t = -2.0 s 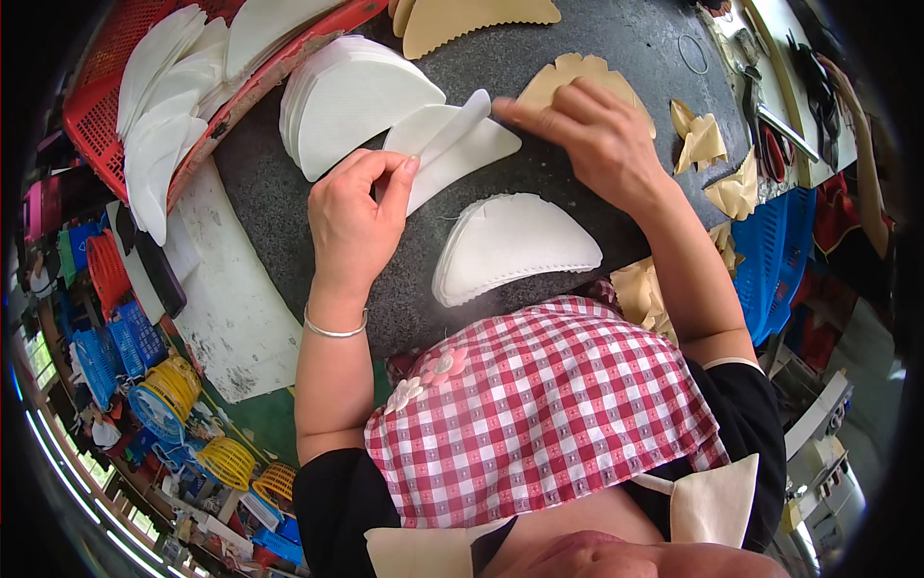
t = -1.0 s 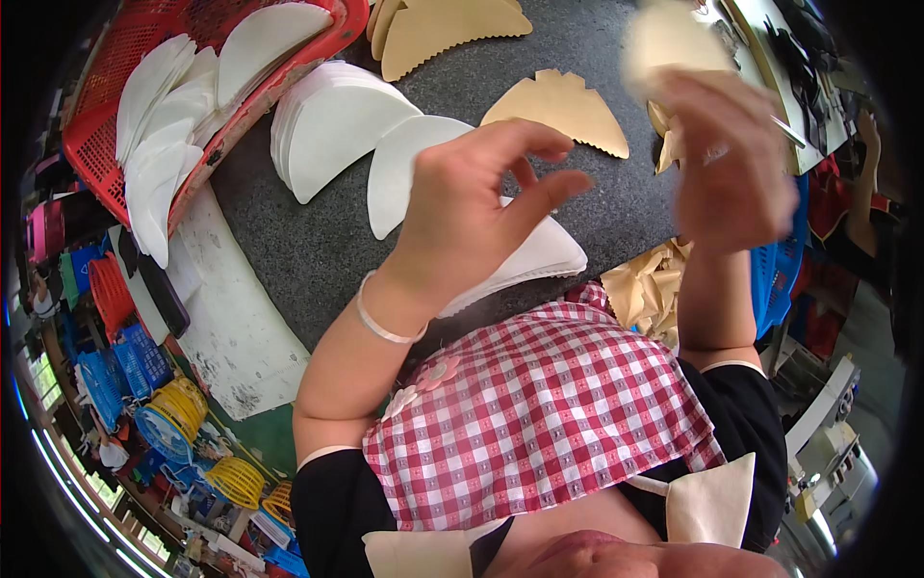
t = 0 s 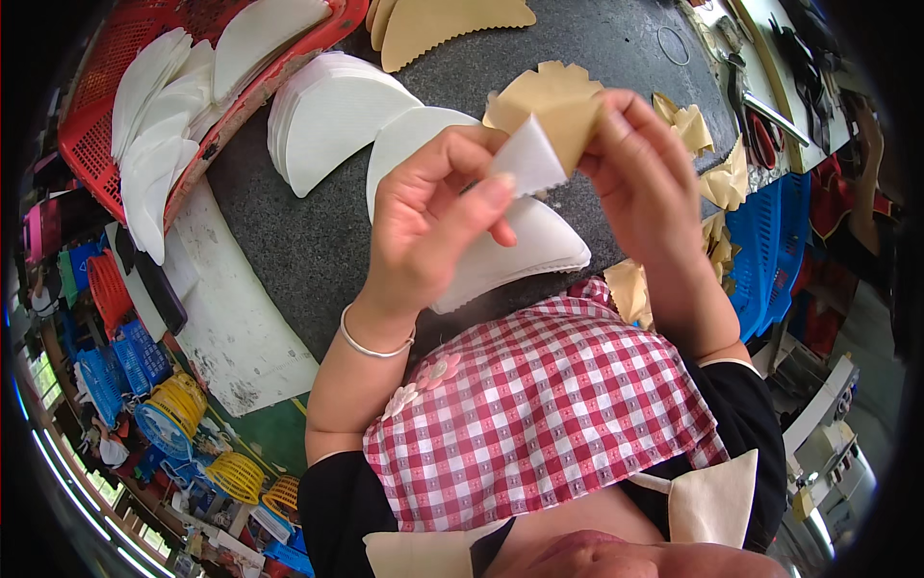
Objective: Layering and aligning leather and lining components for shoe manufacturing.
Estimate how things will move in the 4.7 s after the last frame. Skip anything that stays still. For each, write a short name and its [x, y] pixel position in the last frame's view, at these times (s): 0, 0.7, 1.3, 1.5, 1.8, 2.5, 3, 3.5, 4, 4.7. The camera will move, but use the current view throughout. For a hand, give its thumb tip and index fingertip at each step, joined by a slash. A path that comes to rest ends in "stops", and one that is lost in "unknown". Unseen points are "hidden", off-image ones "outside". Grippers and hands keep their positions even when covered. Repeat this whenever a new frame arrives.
white crescent lining piece: [409, 137] [409, 137] [409, 137] [409, 137] [409, 137] [481, 240] [511, 264] [538, 244] [520, 254] [520, 254]
notched adhesive reinforcement piece: [537, 147] [516, 163] [504, 238] [502, 239] [500, 243] [543, 240] hidden hidden hidden hidden
notched adhesive reinforcement piece: [549, 84] [549, 84] [549, 84] [549, 84] [549, 84] [549, 84] [549, 84] [559, 81] [653, 100] [548, 135]
left hand: [484, 190]/[507, 174] [556, 267]/[486, 152] [456, 275]/[443, 302] [459, 271]/[437, 298] [458, 252]/[411, 227] [457, 281]/[472, 282] [449, 260]/[463, 267] [508, 298]/[528, 213] [527, 172]/[541, 129] [511, 200]/[519, 188]
right hand: [595, 130]/[572, 119] [579, 233]/[569, 207] [547, 234]/[570, 231] [538, 233]/[566, 227] [536, 225]/[569, 220] [573, 228]/[557, 191] [557, 244]/[570, 218] [539, 127]/[525, 93] [653, 89]/[651, 66] [542, 207]/[544, 197]

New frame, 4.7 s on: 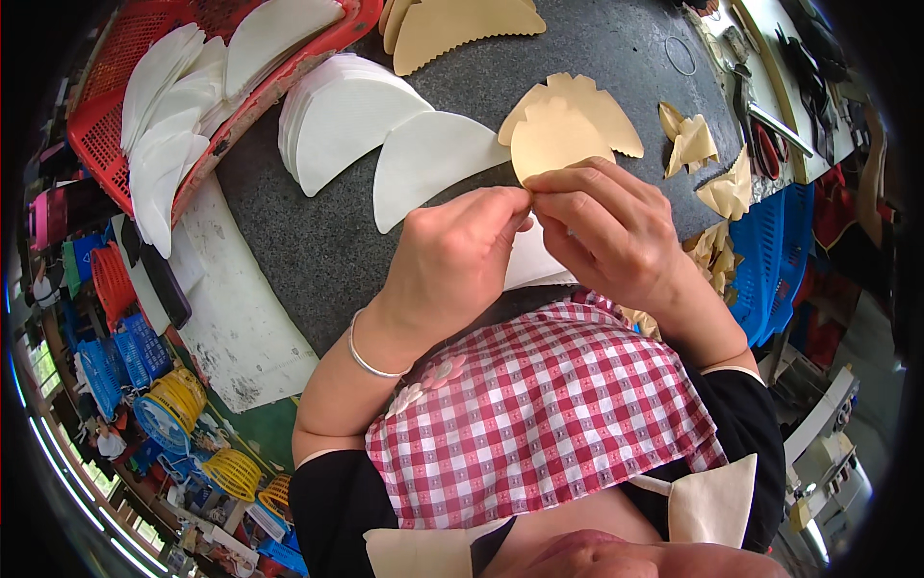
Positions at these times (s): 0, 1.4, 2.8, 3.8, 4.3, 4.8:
notched adhesive reinforcement piece: [556, 144] [529, 215] [424, 235] [505, 256] stops
tan backing paper: [556, 144] [529, 213] [674, 222] hidden hidden hidden
left hand: [518, 207]/[526, 195] [535, 267]/[534, 258] [335, 330]/[369, 260] [459, 277]/[450, 289] [423, 199]/[398, 204] [401, 171]/[393, 175]
right hand: [548, 214]/[550, 205] [562, 280]/[561, 275] [681, 188]/[674, 176] [544, 248]/[564, 238] [542, 238]/[586, 213] [552, 151]/[518, 129]

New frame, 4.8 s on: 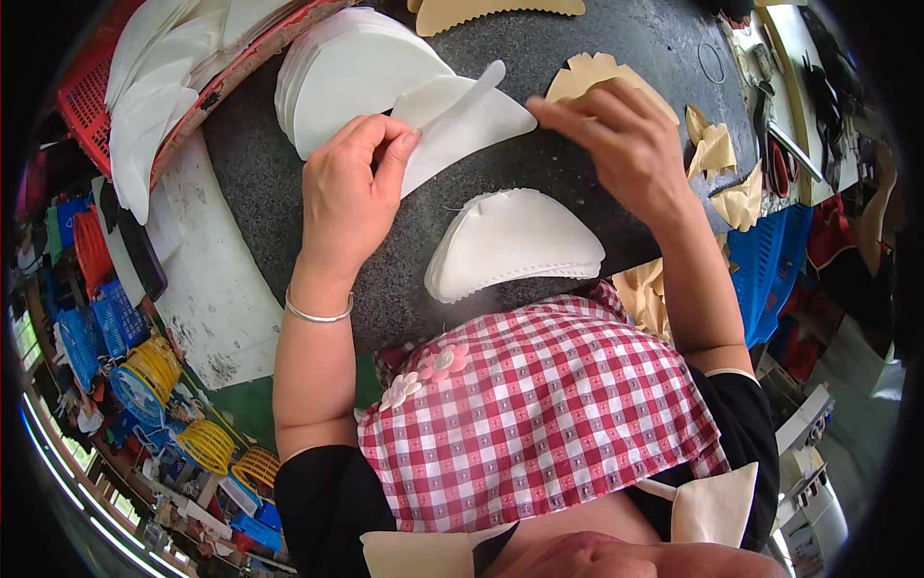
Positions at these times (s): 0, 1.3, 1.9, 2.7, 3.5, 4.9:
white crescent lining piece: [455, 113] [553, 254] [553, 254] [553, 254] hidden hidden
notched adhesive reinforcement piece: [595, 77] [572, 139] [526, 160] [542, 228] [517, 234] hidden
notched adhesive reinforcement piece: hidden [619, 107] [619, 107] [619, 107] [619, 107] [590, 102]
tan backing paper: hidden [575, 140] [642, 135] hidden hidden hidden
left hand: [413, 137]/[403, 141] [549, 222]/[550, 209] [389, 204]/[517, 119] [452, 277]/[429, 193] [493, 245]/[461, 174] [530, 155]/[572, 145]
right hand: [576, 135]/[545, 107] [581, 222]/[577, 214] [688, 106]/[655, 92] [635, 222]/[629, 218] [571, 237]/[585, 234] [589, 125]/[592, 115]

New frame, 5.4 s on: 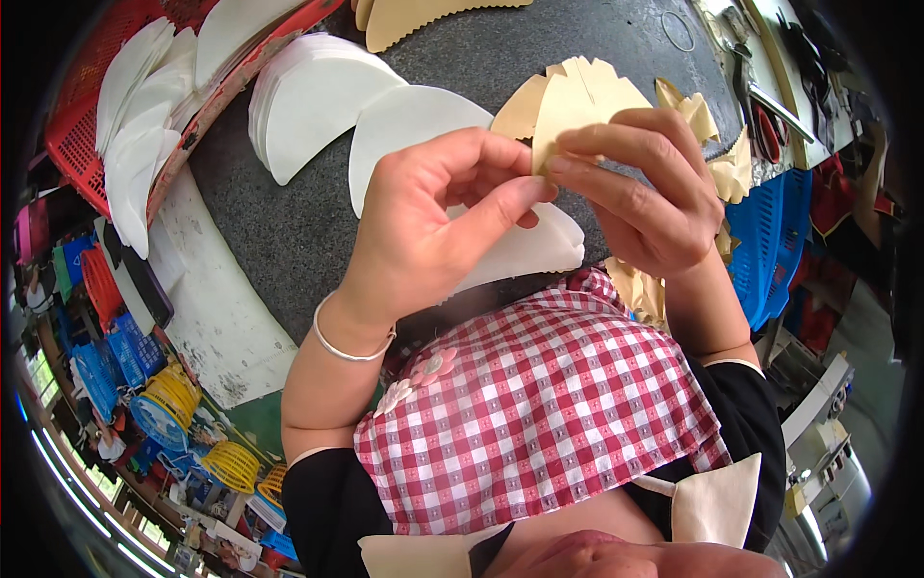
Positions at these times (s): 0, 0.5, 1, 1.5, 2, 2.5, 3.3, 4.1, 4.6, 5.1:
white crescent lining piece: [407, 124] [407, 124] [407, 124] [407, 124] [407, 124] [407, 124] [426, 119] [529, 230] [512, 252] [512, 252]
white crescent lining piece: hidden hidden hidden hidden hidden hidden [457, 143] [446, 170] [431, 107] [431, 107]
notched adhesive reinforcement piece: [585, 104] [515, 128] [518, 174] [452, 155] [492, 255] [493, 236] [505, 234] hidden hidden hidden
notched adhesive reinforcement piece: [520, 110] [520, 110] [520, 110] [520, 110] [520, 110] [520, 110] [550, 101] [553, 112] [509, 141] [531, 134]
tan backing paper: [585, 104] [515, 128] [596, 112] hidden hidden hidden hidden hidden hidden hidden
tan backing paper: hidden hidden hidden hidden hidden hidden hidden hidden [513, 135] [533, 133]
left hand: [534, 187]/[539, 170] [506, 214]/[512, 202] [447, 243]/[501, 222] [477, 275]/[406, 234] [433, 283]/[419, 281] [443, 261]/[417, 269] [388, 145]/[377, 152] [481, 265]/[482, 216] [497, 209]/[493, 189] [504, 211]/[501, 196]
right hand: [573, 176]/[566, 152] [543, 207]/[545, 202] [672, 92]/[624, 86] [622, 179]/[624, 149] [546, 242]/[556, 244] [517, 230]/[562, 219] [559, 138]/[560, 127] [567, 136]/[554, 123] [531, 201]/[505, 175] [536, 203]/[536, 198]

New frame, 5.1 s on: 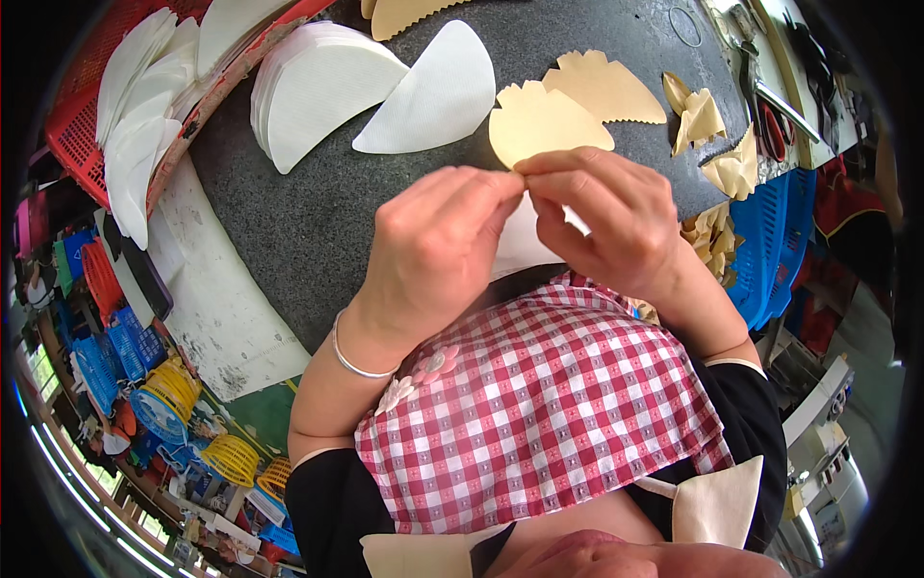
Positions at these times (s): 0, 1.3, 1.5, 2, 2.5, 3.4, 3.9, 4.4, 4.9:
white crescent lining piece: [437, 95] [437, 95] [437, 95] [437, 95] [437, 95] [514, 348] [537, 227] [527, 236] [527, 236]
notched adhesive reinforcement piece: [541, 124] [407, 106] [523, 118] [519, 231] [521, 232] [535, 224] hidden hidden hidden
notched adhesive reinforcement piece: [606, 87] [606, 87] [606, 87] [606, 87] [606, 87] [606, 87] [606, 87] [589, 95] [576, 87]
tan backing paper: [541, 124] [702, 153] hidden hidden hidden hidden hidden hidden hidden
left hand: [511, 203]/[508, 187] [297, 199]/[335, 138] [552, 230]/[513, 152] [437, 252]/[425, 249] [463, 251]/[453, 264] [498, 330]/[487, 312] [461, 245]/[475, 253] [516, 124]/[528, 116] [533, 178]/[542, 163]
right hand: [543, 195]/[544, 190] [713, 110]/[707, 102] [604, 227]/[598, 181] [626, 264]/[626, 250] [572, 223]/[596, 225] [605, 195]/[556, 121] [557, 123]/[564, 82] [596, 89]/[584, 86] [559, 171]/[548, 147]

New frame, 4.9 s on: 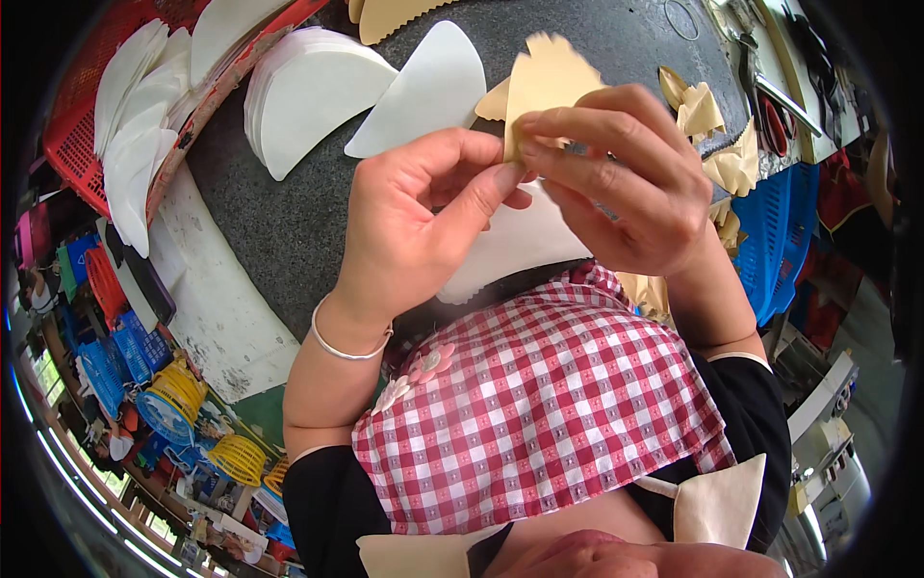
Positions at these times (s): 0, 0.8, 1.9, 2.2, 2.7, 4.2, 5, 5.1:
white crescent lining piece: [429, 90] [429, 90] [429, 90] [429, 90] [424, 91] [525, 241] [514, 241] [514, 241]
notched adhesive reinforcement piece: [549, 87] [520, 140] [511, 241] [512, 234] [509, 227] hidden hidden hidden
notched adhesive reinforcement piece: [494, 101] [494, 101] [494, 101] [494, 101] [494, 101] [494, 101] [523, 114] [519, 108]
tan backing paper: [549, 87] [528, 131] hidden hidden hidden hidden hidden hidden
left hand: [518, 179]/[527, 163] [515, 199]/[508, 194] [451, 275]/[437, 274] [463, 255]/[448, 266] [443, 164]/[417, 147] [458, 228]/[462, 212] [483, 188]/[485, 175] [484, 194]/[488, 181]
right hand: [545, 171]/[531, 148] [569, 169]/[554, 156] [574, 238]/[589, 233] [565, 231]/[590, 228] [556, 196]/[602, 173] [510, 123]/[518, 89] [514, 188]/[514, 175] [519, 195]/[518, 183]

